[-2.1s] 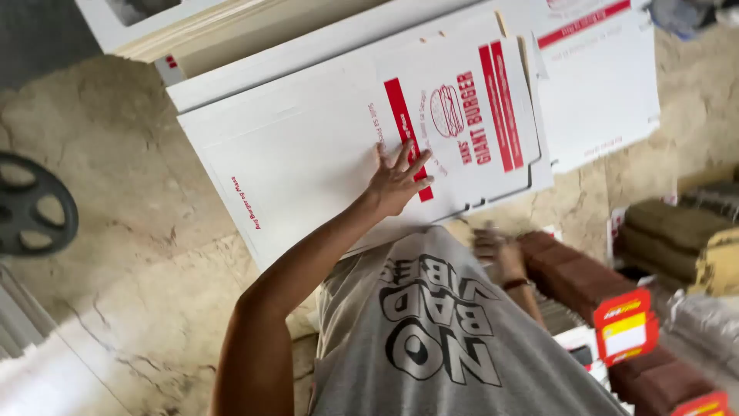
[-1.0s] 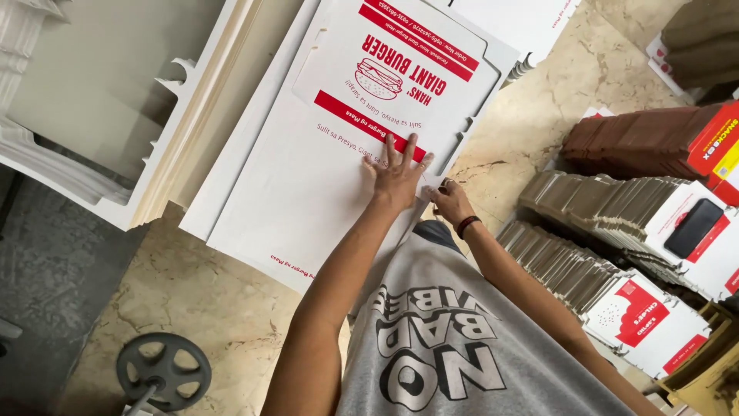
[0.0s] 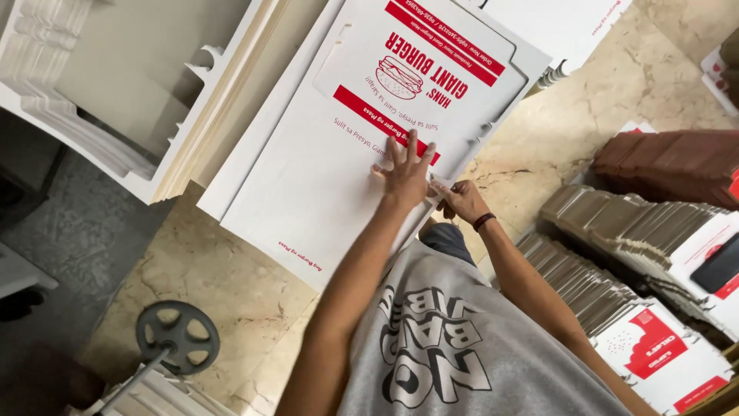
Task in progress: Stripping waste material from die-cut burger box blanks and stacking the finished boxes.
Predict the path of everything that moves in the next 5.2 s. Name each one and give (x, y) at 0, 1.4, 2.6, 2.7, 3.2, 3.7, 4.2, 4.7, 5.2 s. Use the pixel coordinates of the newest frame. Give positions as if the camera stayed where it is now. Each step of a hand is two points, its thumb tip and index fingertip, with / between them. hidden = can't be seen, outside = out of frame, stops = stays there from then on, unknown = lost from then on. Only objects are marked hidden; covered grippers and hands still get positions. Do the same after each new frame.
bundle of white and red Giant Burger box blanks: (369, 139) (369, 139) (369, 139) (369, 139) (369, 139) (390, 129) (401, 142) (422, 150) (331, 108)
white cardboard waste frame: (369, 139) (379, 143) (383, 172) (381, 169) (382, 165) (389, 135) (403, 144) (424, 155) (331, 118)
left hand: (418, 185)/(433, 146) (400, 191)/(431, 151) (366, 279)/(382, 237) (364, 271)/(383, 236) (353, 273)/(356, 214) (361, 235)/(357, 207) (345, 92)/(313, 75) (397, 118)/(393, 108) (204, 221)/(165, 187)
right hand: (434, 187)/(442, 213) (428, 184)/(434, 197) (383, 290)/(389, 307) (372, 288)/(391, 293) (370, 297)/(370, 303) (376, 299)/(381, 315) (397, 269)/(388, 270) (425, 280)/(419, 276) (523, 216)/(514, 204)

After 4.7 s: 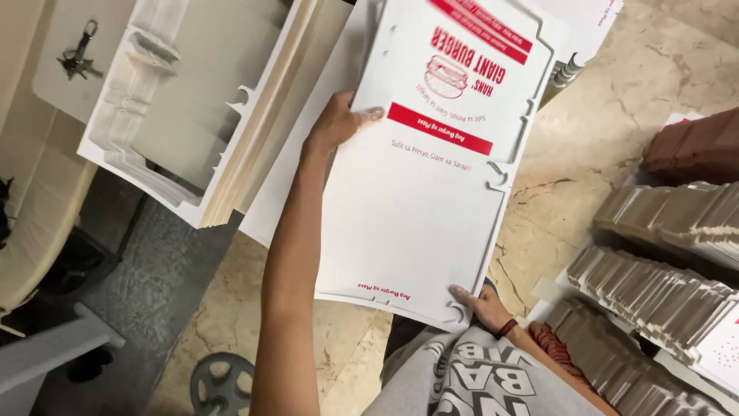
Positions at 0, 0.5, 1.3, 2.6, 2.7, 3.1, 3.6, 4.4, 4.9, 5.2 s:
bundle of white and red Giant Burger box blanks: (430, 156) (335, 115) (398, 206) (378, 169) stops
white cardboard waste frame: (430, 156) (324, 133) (399, 198) (377, 177) (375, 175) (374, 165) (375, 161) (380, 160) (387, 170) (391, 177)
left hand: (386, 111)/(384, 107) (216, 222)/(184, 197) (397, 300)/(391, 293) (514, 103)/(473, 73) (503, 101)/(474, 77) (493, 108)/(468, 74) (512, 121)/(474, 77) (497, 117)/(474, 77) (439, 222)/(416, 178) (438, 227)/(413, 177)
right hand: (454, 289)/(449, 287) (540, 193)/(529, 185) (412, 75)/(400, 55) (502, 87)/(514, 87) (505, 90)/(520, 87) (490, 82)/(517, 88) (516, 100)/(523, 116) (530, 92)/(539, 105) (468, 192)/(468, 208) (445, 220)/(470, 239)

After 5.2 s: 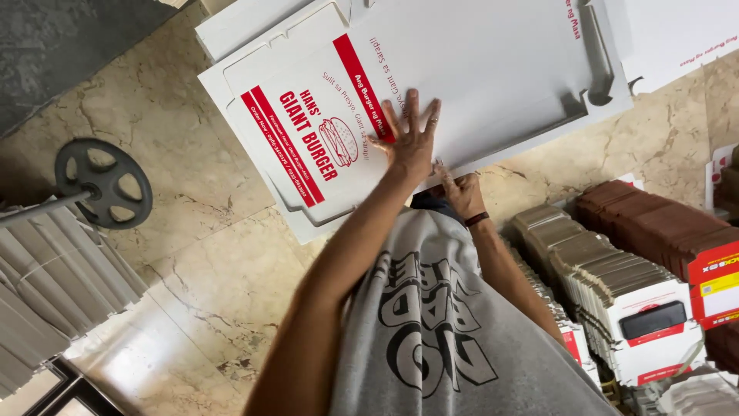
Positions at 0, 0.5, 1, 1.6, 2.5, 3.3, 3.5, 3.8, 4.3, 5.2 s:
bundle of white and red Giant Burger box blanks: (410, 83) (407, 79) (411, 84) (416, 83) (429, 91) (424, 84) (424, 84) (415, 86) (430, 83) (418, 93)
white cardboard waste frame: (413, 87) (424, 87) (411, 89) (415, 88) (441, 91) (435, 94) (436, 90) (421, 89) (439, 85) (427, 87)
left hand: (423, 167)/(436, 103) (412, 153)/(440, 100) (322, 176)/(283, 151) (306, 207)/(303, 212) (300, 210)/(286, 215) (289, 225)/(274, 221) (278, 223)/(271, 221) (287, 225)/(273, 218) (287, 182)/(273, 188) (285, 179)/(275, 183)
right hand: (436, 167)/(445, 197) (439, 172)/(436, 203) (444, 167)/(444, 192) (612, 90)/(604, 88) (661, 62)/(657, 69) (636, 86)/(638, 73) (635, 77)/(640, 66) (620, 62)/(625, 61) (604, 4)/(620, 6) outside

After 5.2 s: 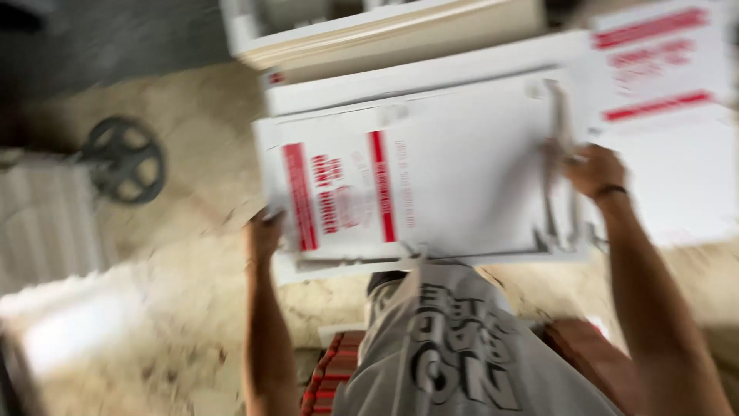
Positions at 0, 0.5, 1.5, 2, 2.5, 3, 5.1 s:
white cardboard waste frame: (421, 183) (440, 181) (420, 138) (422, 163) outside outside outside
left hand: (283, 214)/(274, 214) (254, 211)/(257, 216) (216, 189)/(211, 202) (265, 204)/(268, 209) (195, 35)/(191, 64) outside outside
right hand: (564, 160)/(573, 154) (597, 142)/(603, 141) (641, 100)/(672, 120) (592, 137)/(601, 144) outside outside unknown

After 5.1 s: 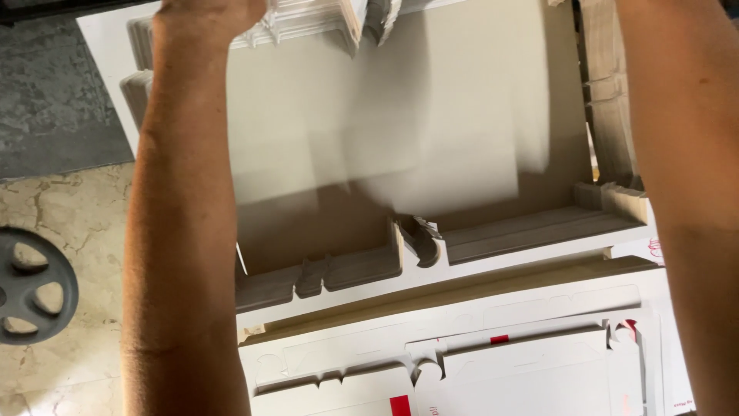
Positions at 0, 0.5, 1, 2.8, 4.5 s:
bundle of white and red Giant Burger box blanks: (456, 387) (456, 387) outside outside outside
white cardboard waste frame: (387, 139) (368, 159) stops

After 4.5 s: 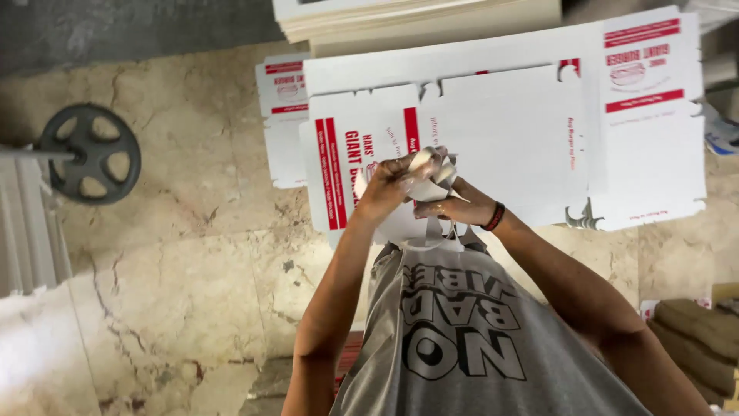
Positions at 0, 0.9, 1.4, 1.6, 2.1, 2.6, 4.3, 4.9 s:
bundle of white and red Giant Burger box blanks: (448, 156) (448, 156) (448, 156) (448, 156) (448, 156) (448, 156) (448, 156) (454, 142)
bunch of white cardboard scrap strips: (427, 179) (516, 129) (441, 173) (406, 172) (463, 176) (484, 210) hidden hidden
left hand: (432, 175)/(433, 160) (441, 204)/(459, 196) (437, 187)/(439, 166) (409, 151)/(407, 153) (451, 209)/(445, 199) (495, 234)/(469, 186) (404, 196)/(387, 187) (326, 200)/(297, 196)
right hand: (414, 200)/(423, 185) (496, 126)/(505, 126) (429, 206)/(432, 168) (426, 217)/(441, 170) (457, 183)/(488, 152) (485, 188)/(483, 188) outside (574, 191)/(579, 187)

